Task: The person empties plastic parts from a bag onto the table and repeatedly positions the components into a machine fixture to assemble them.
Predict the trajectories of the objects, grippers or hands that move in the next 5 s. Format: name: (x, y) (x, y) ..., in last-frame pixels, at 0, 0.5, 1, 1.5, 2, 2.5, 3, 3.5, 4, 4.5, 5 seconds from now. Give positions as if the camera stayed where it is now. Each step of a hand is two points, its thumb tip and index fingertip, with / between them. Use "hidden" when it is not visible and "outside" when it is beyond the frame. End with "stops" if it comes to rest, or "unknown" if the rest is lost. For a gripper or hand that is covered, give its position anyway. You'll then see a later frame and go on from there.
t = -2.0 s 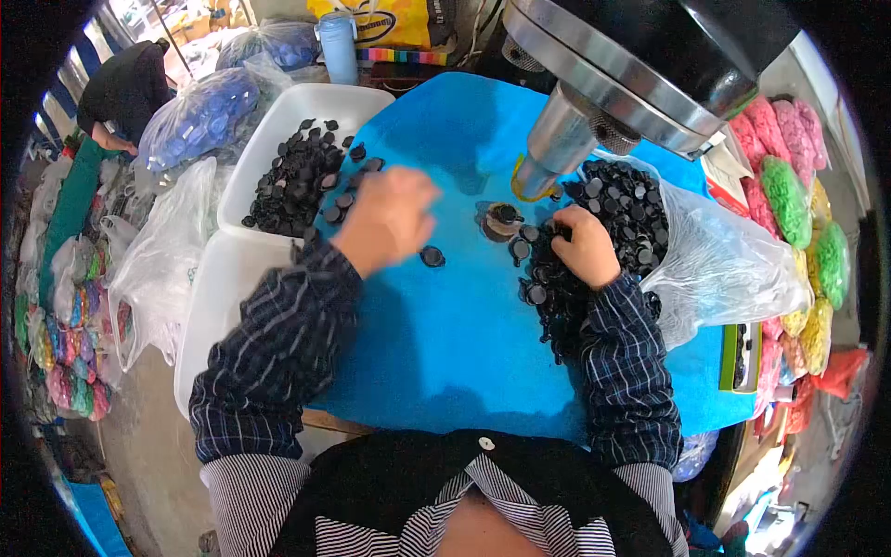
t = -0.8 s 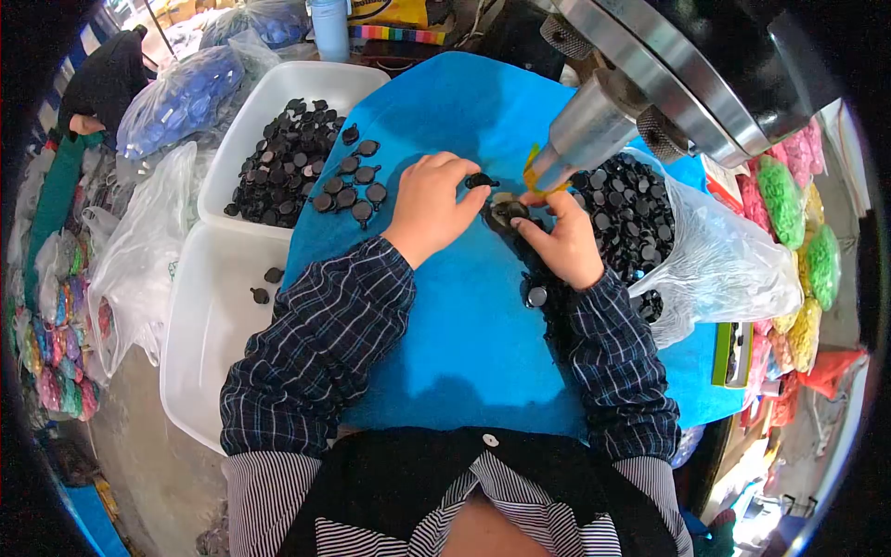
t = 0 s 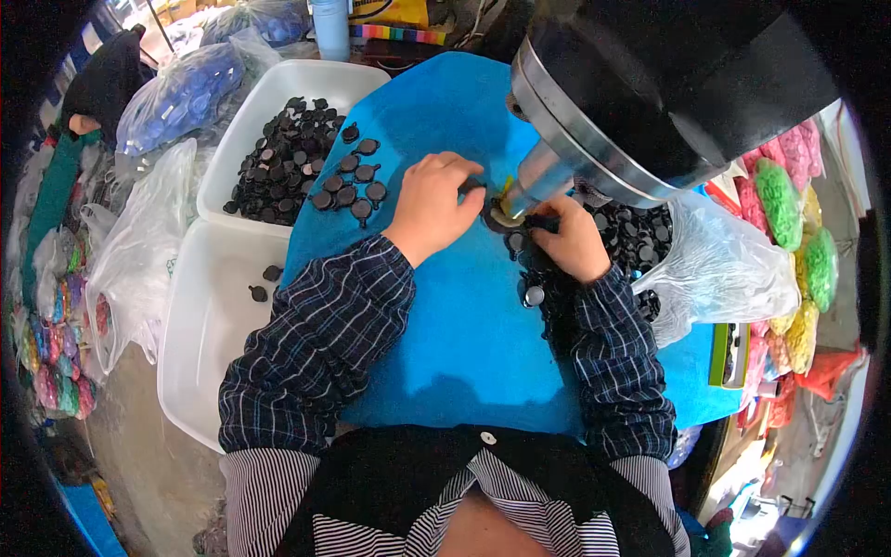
black plastic cap: (543, 221) (513, 218) (502, 200) (483, 174) hidden hidden hidden hidden hidden hidden hidden
black plastic cap: hidden hidden (543, 204) (515, 195) (490, 190) (481, 172) hidden hidden hidden hidden hidden
black plastic cap: hidden hidden hidden (566, 226) (547, 211) (525, 199) (500, 186) (482, 175) hidden hidden hidden
black plastic cap: (533, 295) (533, 295) (533, 295) (533, 295) (533, 295) (533, 295) (537, 197) (510, 185) (483, 174) hidden hidden
left hand: (481, 190)/(474, 172) (487, 196)/(482, 177) (507, 200)/(505, 181) (488, 184)/(482, 166) (500, 197)/(498, 181) (484, 181)/(479, 166) (503, 194)/(499, 176) (488, 185)/(482, 169) (487, 185)/(482, 170) (500, 195)/(502, 175) (488, 183)/(483, 168)
right hand: (537, 236)/(540, 207) (524, 233)/(543, 214) (535, 217)/(545, 194) (546, 238)/(551, 215) (542, 224)/(553, 199) (553, 254)/(550, 235) (530, 209)/(543, 177) (545, 241)/(547, 207) (520, 200)/(536, 174) (539, 247)/(543, 214) (563, 189)/(566, 165)

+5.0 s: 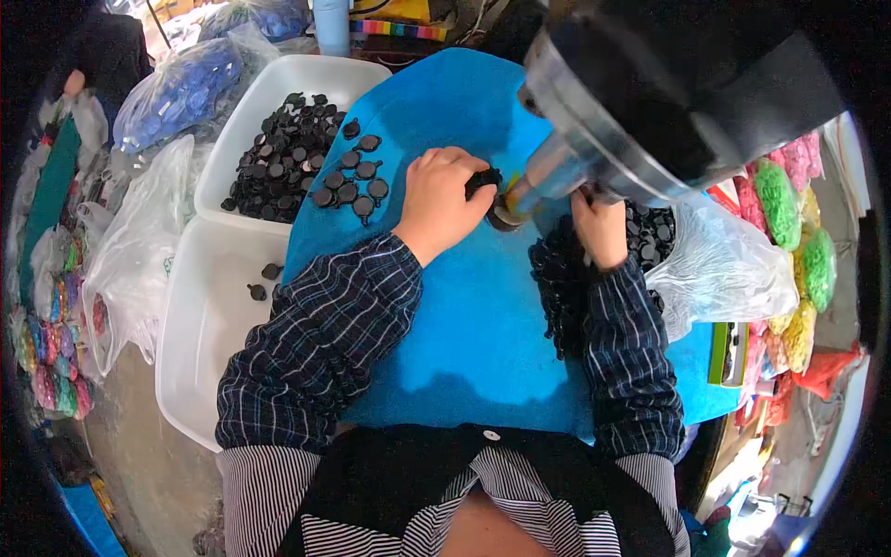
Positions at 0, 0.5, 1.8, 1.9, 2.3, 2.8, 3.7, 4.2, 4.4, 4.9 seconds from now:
black plastic cap: hidden hidden (553, 208) (548, 205) (514, 204) (484, 187) hidden hidden hidden hidden
left hand: (486, 190)/(481, 173) (506, 208)/(505, 183) (514, 206)/(513, 186) (515, 212)/(510, 194) (491, 188)/(485, 172) (495, 198)/(491, 180) (495, 194)/(491, 173) (508, 211)/(508, 183) (511, 213)/(510, 182) (521, 219)/(520, 190)
right hand: (566, 196)/(569, 171) (550, 221)/(559, 188) (550, 222)/(558, 204) (547, 216)/(556, 194) (573, 231)/(576, 203) (565, 264)/(568, 240) (559, 248)/(565, 214) (569, 258)/(567, 223) (575, 262)/(569, 234) (577, 252)/(576, 229)

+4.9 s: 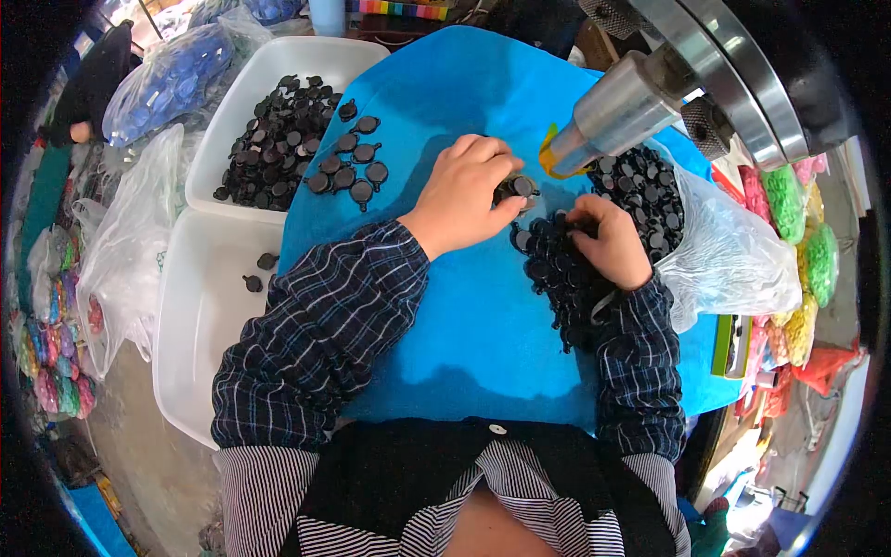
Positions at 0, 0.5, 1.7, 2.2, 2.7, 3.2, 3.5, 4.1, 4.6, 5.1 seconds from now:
black plastic cap: hidden hidden hidden hidden hidden (551, 199) (549, 192) (519, 187) (503, 175) (485, 162)
left hand: (519, 202)/(518, 173) (501, 179)/(493, 156) (513, 200)/(511, 177) (487, 185)/(490, 168) (490, 174)/(483, 155) (513, 194)/(510, 174) (497, 177)/(491, 158) (494, 175)/(489, 156) stops
right hand: (576, 236)/(574, 213) (538, 192)/(542, 173) (564, 214)/(570, 193) (549, 207)/(557, 189) (553, 216)/(558, 183) (551, 211)/(561, 183) (558, 202)/(565, 177) (528, 206)/(531, 181) (542, 236)/(542, 206) (535, 209)/(545, 196)

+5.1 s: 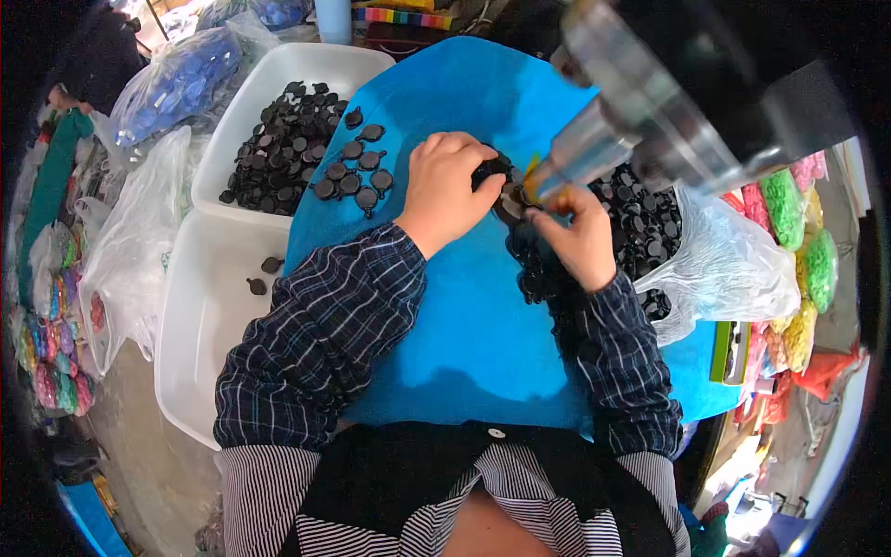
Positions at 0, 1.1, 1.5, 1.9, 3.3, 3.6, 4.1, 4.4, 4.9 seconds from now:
left hand: (496, 182)/(490, 162) (492, 179)/(488, 161) (519, 203)/(518, 183) (497, 181)/(493, 162) (498, 182)/(492, 160) (495, 181)/(493, 161) (497, 183)/(494, 164) (500, 183)/(498, 165) (500, 189)/(496, 169)
right hand: (539, 217)/(549, 204) (552, 247)/(554, 223) (560, 226)/(571, 197) (573, 203)/(575, 183) (570, 201)/(573, 187) (556, 218)/(568, 201) (535, 208)/(546, 173) (570, 230)/(578, 203) (535, 207)/(552, 166)

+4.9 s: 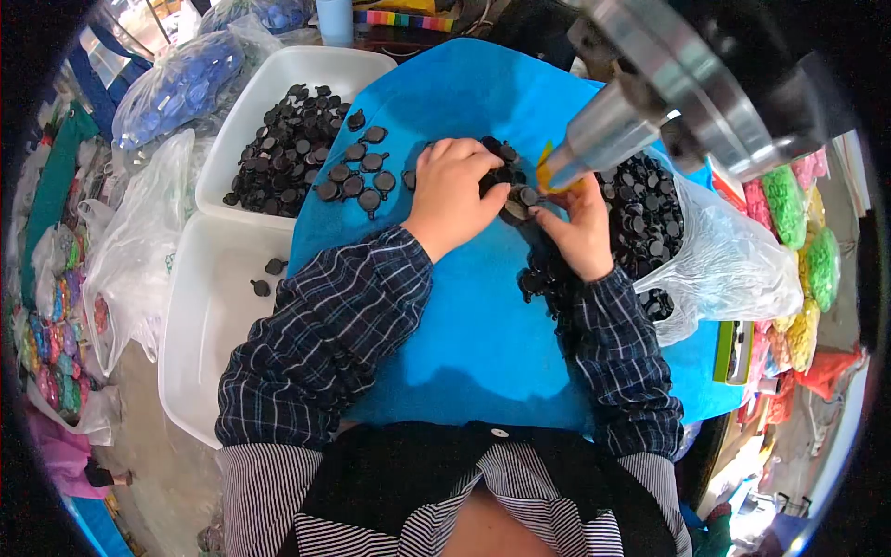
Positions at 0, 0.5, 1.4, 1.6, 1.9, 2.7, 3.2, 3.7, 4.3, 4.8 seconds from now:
left hand: (501, 191)/(497, 170) (512, 198)/(511, 177) (523, 210)/(522, 190) (502, 187)/(497, 168) (503, 185)/(500, 165) (506, 185)/(502, 165) (506, 187)/(502, 165) (511, 191)/(508, 171) (506, 182)/(503, 163) (517, 199)/(515, 179)
right hand: (537, 209)/(553, 167) (555, 232)/(565, 201) (551, 231)/(567, 197) (525, 202)/(546, 173) (553, 259)/(554, 236) (571, 265)/(564, 242) (532, 198)/(550, 173) (545, 262)/(551, 237) (571, 224)/(571, 194) (553, 214)/(563, 203)

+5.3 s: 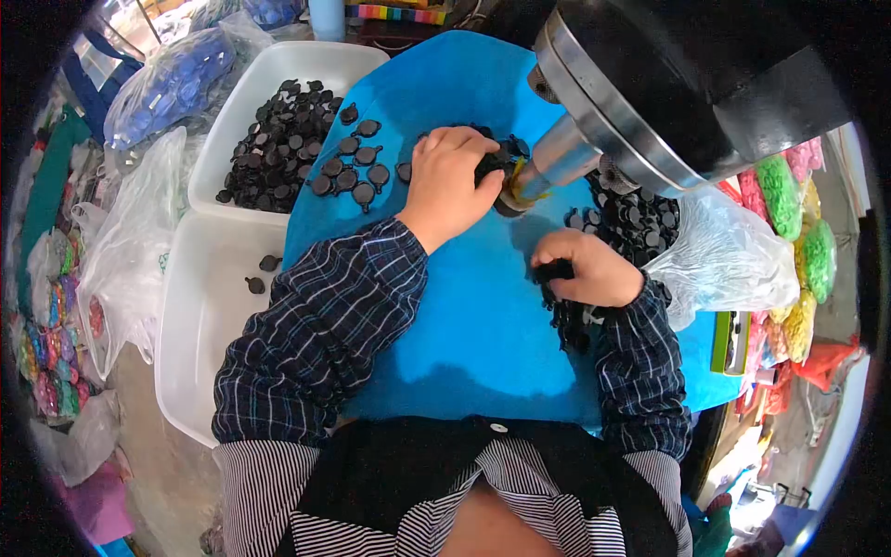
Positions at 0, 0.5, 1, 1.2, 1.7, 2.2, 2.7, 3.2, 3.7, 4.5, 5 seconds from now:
black plastic cap: hidden hidden hidden (529, 239) (533, 245) (529, 233) (520, 191) (511, 190) (495, 189) stops
bunch of black plastic caps: hidden hidden (493, 150) (493, 150) (493, 150) (493, 150) (493, 150) (449, 203) (340, 182) hidden hidden
left hand: (494, 176)/(489, 153) (494, 176)/(490, 157) (502, 185)/(500, 167) (516, 201)/(515, 180) (495, 179)/(490, 159) (492, 178)/(487, 159) (495, 180)/(489, 160) (484, 190)/(510, 147) (392, 189)/(407, 165) (435, 200)/(442, 176) (473, 200)/(472, 177)
right hand: (556, 285)/(546, 261) (529, 192)/(543, 174) (564, 260)/(570, 243) (564, 217)/(574, 206) (536, 249)/(543, 241) (535, 237)/(535, 226) (531, 206)/(536, 188) (523, 311)/(549, 266) (510, 217)/(531, 195) (553, 234)/(539, 213) (547, 210)/(553, 201)

